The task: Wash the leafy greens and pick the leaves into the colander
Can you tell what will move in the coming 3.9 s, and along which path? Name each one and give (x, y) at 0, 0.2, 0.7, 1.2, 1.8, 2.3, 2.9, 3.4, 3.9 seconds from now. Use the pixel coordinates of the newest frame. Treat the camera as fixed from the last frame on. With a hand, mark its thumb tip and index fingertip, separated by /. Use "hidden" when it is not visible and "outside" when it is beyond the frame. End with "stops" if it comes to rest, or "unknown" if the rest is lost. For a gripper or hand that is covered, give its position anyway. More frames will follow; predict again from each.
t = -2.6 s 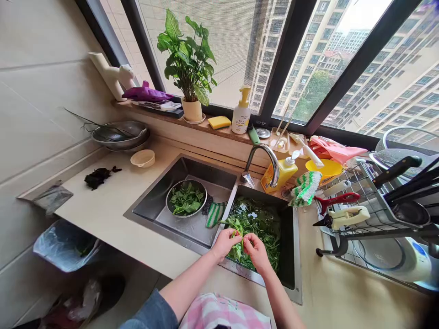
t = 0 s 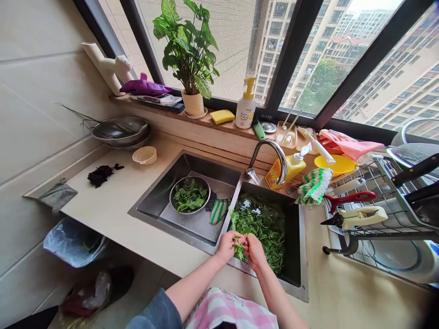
leafy green sprig: hidden hidden hidden (251, 221) (247, 234) (251, 241) (248, 238) (247, 238) (245, 233)
right hand: (244, 234)/(245, 240) (247, 231)/(248, 236) (259, 224)/(261, 229) (253, 226)/(253, 230) (252, 237)/(249, 236) (256, 233)/(254, 237) (251, 237)/(254, 241) (248, 240)/(250, 246) (252, 234)/(251, 237)

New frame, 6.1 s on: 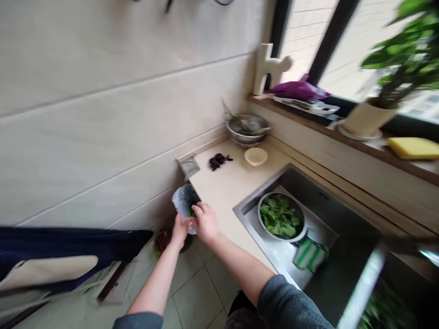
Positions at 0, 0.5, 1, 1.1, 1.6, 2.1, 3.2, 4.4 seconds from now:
right hand: (192, 216)/(191, 206) outside/(356, 323) outside (377, 328)/(373, 320) outside outside outside outside

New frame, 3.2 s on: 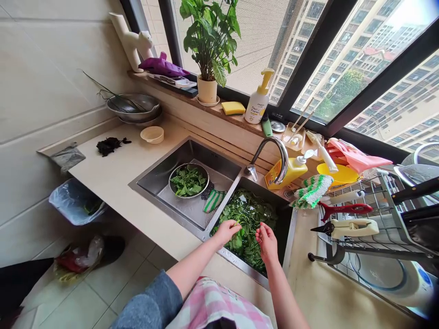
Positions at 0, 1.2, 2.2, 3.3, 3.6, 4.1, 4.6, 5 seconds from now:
small bunch of leafy greens: (239, 238) (239, 229) (237, 243) (235, 238) (220, 226) (229, 230) (226, 229) (238, 226)
left hand: (241, 227)/(240, 230) (233, 220)/(231, 220) (242, 234)/(241, 234) (235, 223)/(233, 226) (220, 212)/(221, 211) (236, 222)/(234, 228) (230, 223)/(231, 230) (234, 217)/(240, 216)
right hand: (261, 226)/(260, 224) (249, 231)/(247, 231) (238, 239)/(240, 243) (243, 231)/(244, 233) (239, 233)/(240, 233) (236, 235)/(236, 236) (235, 227)/(234, 228) (249, 224)/(250, 230)

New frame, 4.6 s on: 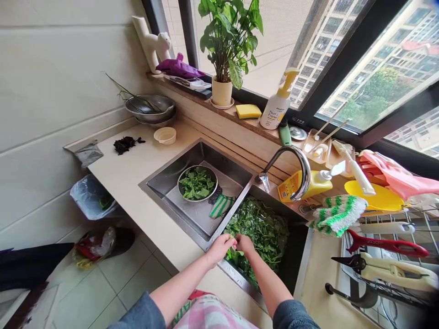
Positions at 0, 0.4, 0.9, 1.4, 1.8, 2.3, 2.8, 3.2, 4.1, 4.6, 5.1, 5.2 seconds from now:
small bunch of leafy greens: (232, 244) (245, 243) (241, 258) (241, 249) (227, 240) (245, 245) (241, 249) (245, 249) (243, 257) stops
left hand: (236, 238)/(236, 245) (242, 232)/(248, 232) (250, 243)/(247, 248) (251, 236)/(247, 240) (233, 229)/(233, 232) (251, 242)/(251, 242) (247, 239)/(246, 241) (251, 245)/(253, 244) (249, 237)/(251, 243) (249, 243)/(247, 246) (249, 242)/(245, 243) (246, 237)/(243, 239)
right hand: (241, 240)/(240, 240) (257, 243)/(258, 249) (253, 245)/(251, 248) (262, 223)/(257, 223) (242, 247)/(241, 248) (256, 244)/(253, 250) (265, 231)/(259, 232) (255, 239)/(252, 241) (248, 244)/(249, 244) (250, 244)/(247, 247) (260, 238)/(258, 240) (262, 242)/(260, 242)

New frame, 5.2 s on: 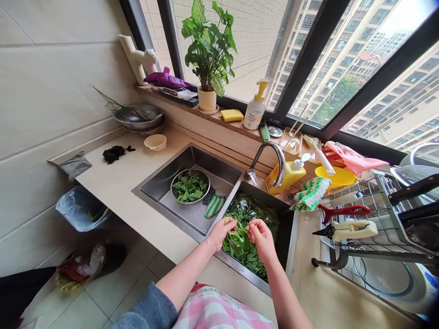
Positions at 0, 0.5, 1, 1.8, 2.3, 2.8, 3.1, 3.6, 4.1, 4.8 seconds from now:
small bunch of leafy greens: (237, 238) (234, 238) (236, 243) (234, 242) (216, 214) (183, 187) (185, 186) (179, 185) hidden hidden
left hand: (239, 221)/(236, 224) (238, 224)/(235, 227) (244, 236)/(242, 238) (240, 229)/(239, 228) (210, 202)/(209, 204) (181, 179)/(180, 178) (182, 190)/(184, 185) (174, 179)/(174, 180) unknown
right hand: (253, 223)/(251, 224) (261, 225)/(260, 223) (240, 228)/(237, 228) (240, 234)/(242, 238) (236, 222)/(238, 226) (214, 226)/(217, 226) (204, 213)/(206, 217) (199, 206)/(201, 213) (203, 206)/(204, 213) (200, 198)/(200, 204)

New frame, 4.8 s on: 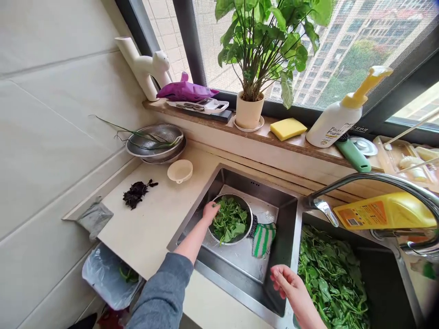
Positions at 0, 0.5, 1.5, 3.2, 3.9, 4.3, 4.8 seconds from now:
leafy green sprig: (219, 208) (231, 227) (224, 221) hidden hidden hidden hidden
leafy green sprig: hidden hidden hidden hidden (348, 315) outside outside
left hand: (221, 205)/(220, 206) (231, 228)/(228, 225) (224, 227)/(220, 211) outside outside/(329, 323) outside (368, 325)/(358, 321)
right hand: (273, 269)/(271, 274) (236, 229)/(238, 232) (257, 261)/(259, 260) (310, 291)/(303, 275) (346, 307)/(331, 292) outside outside/(366, 315)

